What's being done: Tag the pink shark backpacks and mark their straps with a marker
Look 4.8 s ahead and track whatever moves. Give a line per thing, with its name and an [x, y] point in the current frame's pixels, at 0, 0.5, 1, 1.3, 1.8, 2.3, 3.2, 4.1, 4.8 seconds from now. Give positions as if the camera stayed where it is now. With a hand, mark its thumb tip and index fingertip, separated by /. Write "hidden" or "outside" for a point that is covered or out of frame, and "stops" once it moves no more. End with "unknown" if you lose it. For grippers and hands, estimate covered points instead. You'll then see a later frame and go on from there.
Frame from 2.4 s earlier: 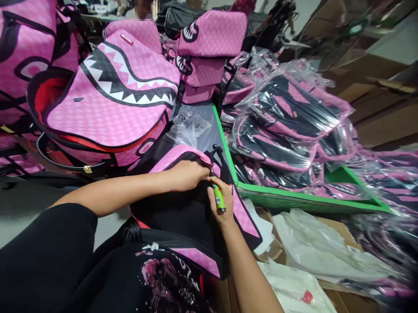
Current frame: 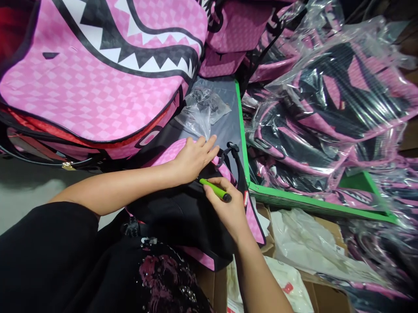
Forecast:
pink shark backpack with black back: [193, 202] [188, 198] [186, 195] [187, 195] [185, 196] [186, 196] [189, 198] [177, 213] [183, 214]
green marker with black end: [215, 190] [217, 192] [217, 187] [218, 188] [213, 187] [215, 188] [216, 190] [194, 196] [181, 194]
left hand: [203, 165]/[219, 147] [202, 163]/[217, 147] [202, 162]/[217, 146] [202, 163]/[217, 146] [202, 162]/[217, 146] [202, 162]/[216, 146] [201, 162]/[216, 147] [182, 176]/[194, 150] [157, 181]/[182, 148]
right hand: [207, 187]/[207, 186] [208, 190]/[207, 183] [212, 189]/[203, 182] [211, 188]/[201, 182] [208, 187]/[202, 180] [208, 186]/[204, 180] [208, 187]/[204, 181] [189, 195]/[186, 188] [175, 194]/[173, 188]

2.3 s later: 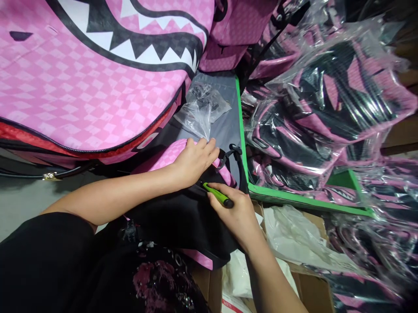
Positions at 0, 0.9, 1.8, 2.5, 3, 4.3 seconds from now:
pink shark backpack with black back: [186, 202] [190, 204] [177, 220] [183, 222] [182, 220] [171, 210]
green marker with black end: [217, 195] [218, 197] [196, 203] [182, 201] [179, 200] [168, 190]
left hand: [203, 166]/[219, 148] [203, 166]/[218, 149] [182, 181]/[195, 154] [155, 186]/[182, 151] [149, 177]/[174, 149] [151, 170]/[165, 143]
right hand: [211, 192]/[205, 186] [210, 194]/[206, 187] [190, 202]/[187, 195] [175, 202]/[172, 195] [171, 198]/[169, 191] [165, 190]/[164, 186]

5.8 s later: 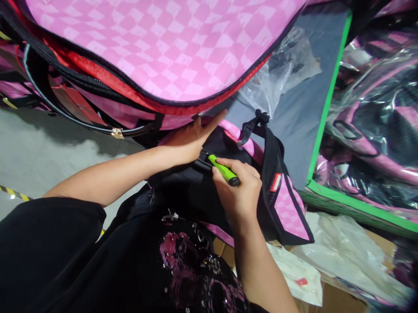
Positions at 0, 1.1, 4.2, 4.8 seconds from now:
pink shark backpack with black back: [216, 187] [215, 185] [243, 170] [241, 197]
left hand: [198, 143]/[224, 111] [198, 143]/[224, 111] [203, 138]/[222, 105] [228, 148]/[246, 115]
right hand: [214, 167]/[213, 163] [213, 166]/[212, 162] [296, 87]/[292, 85] [331, 152]/[305, 140]

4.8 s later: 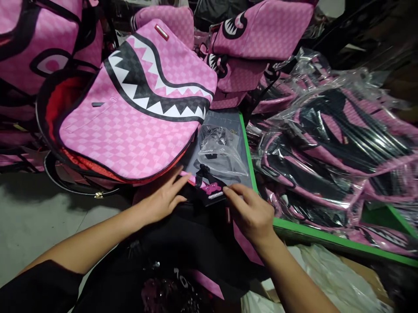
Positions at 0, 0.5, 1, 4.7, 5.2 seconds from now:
pink shark backpack with black back: [196, 235] [181, 249] [183, 237] outside outside
pink shark backpack with black back: [134, 109] [134, 109] [134, 109] [147, 116] hidden
green marker with black end: hidden [216, 237] [192, 202] hidden hidden
black and pink tag: [213, 190] [192, 217] hidden hidden hidden
left hand: [183, 195]/[190, 174] [189, 217]/[179, 213] [160, 204]/[154, 181] [164, 152]/[165, 134] unknown
right hand: [233, 195]/[222, 188] [200, 227]/[198, 229] [195, 204]/[188, 203] unknown

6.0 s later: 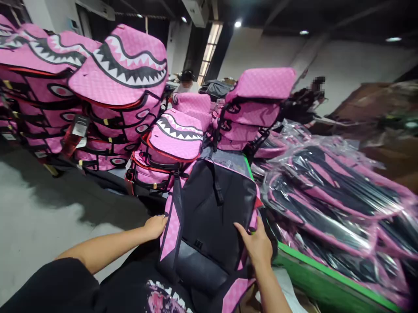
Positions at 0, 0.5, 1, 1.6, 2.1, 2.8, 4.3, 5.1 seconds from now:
pink shark backpack with black back: [212, 230] [208, 234] [207, 226] [233, 233] [210, 235] [207, 232] [201, 215] [200, 215]
green marker with black end: hidden hidden hidden [285, 244] [247, 219] [240, 216] [252, 218] [250, 215]
left hand: [168, 217]/[167, 223] [243, 223]/[243, 212] [246, 228]/[242, 215] [253, 202]/[253, 185] [218, 217]/[221, 206] [215, 206]/[209, 193] [226, 217]/[226, 214] [226, 217]/[225, 213]
right hand: [235, 222]/[257, 218] [237, 232]/[258, 224] [240, 232]/[253, 224] [271, 234]/[273, 224] [234, 220]/[235, 207] [229, 214]/[230, 207] [240, 210]/[240, 214] [238, 208]/[238, 213]

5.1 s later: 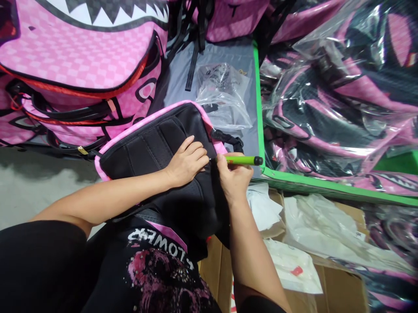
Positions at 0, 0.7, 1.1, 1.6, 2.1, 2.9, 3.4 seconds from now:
pink shark backpack with black back: [170, 172] [171, 178] [162, 199] [156, 208] [159, 191] [161, 184] [159, 182]
green marker with black end: [239, 160] [246, 170] [206, 179] [177, 195] [187, 168] [180, 157] [180, 156]
left hand: [205, 166]/[204, 161] [199, 158]/[196, 149] [167, 164]/[158, 158] [161, 154]/[189, 114] [166, 143]/[183, 115] [165, 134]/[176, 113] [166, 133]/[175, 112]
right hand: [221, 154]/[222, 159] [226, 160]/[227, 161] [188, 169]/[193, 151] [165, 187]/[161, 175] [173, 166]/[172, 159] [171, 157]/[165, 152] [173, 156]/[164, 151]

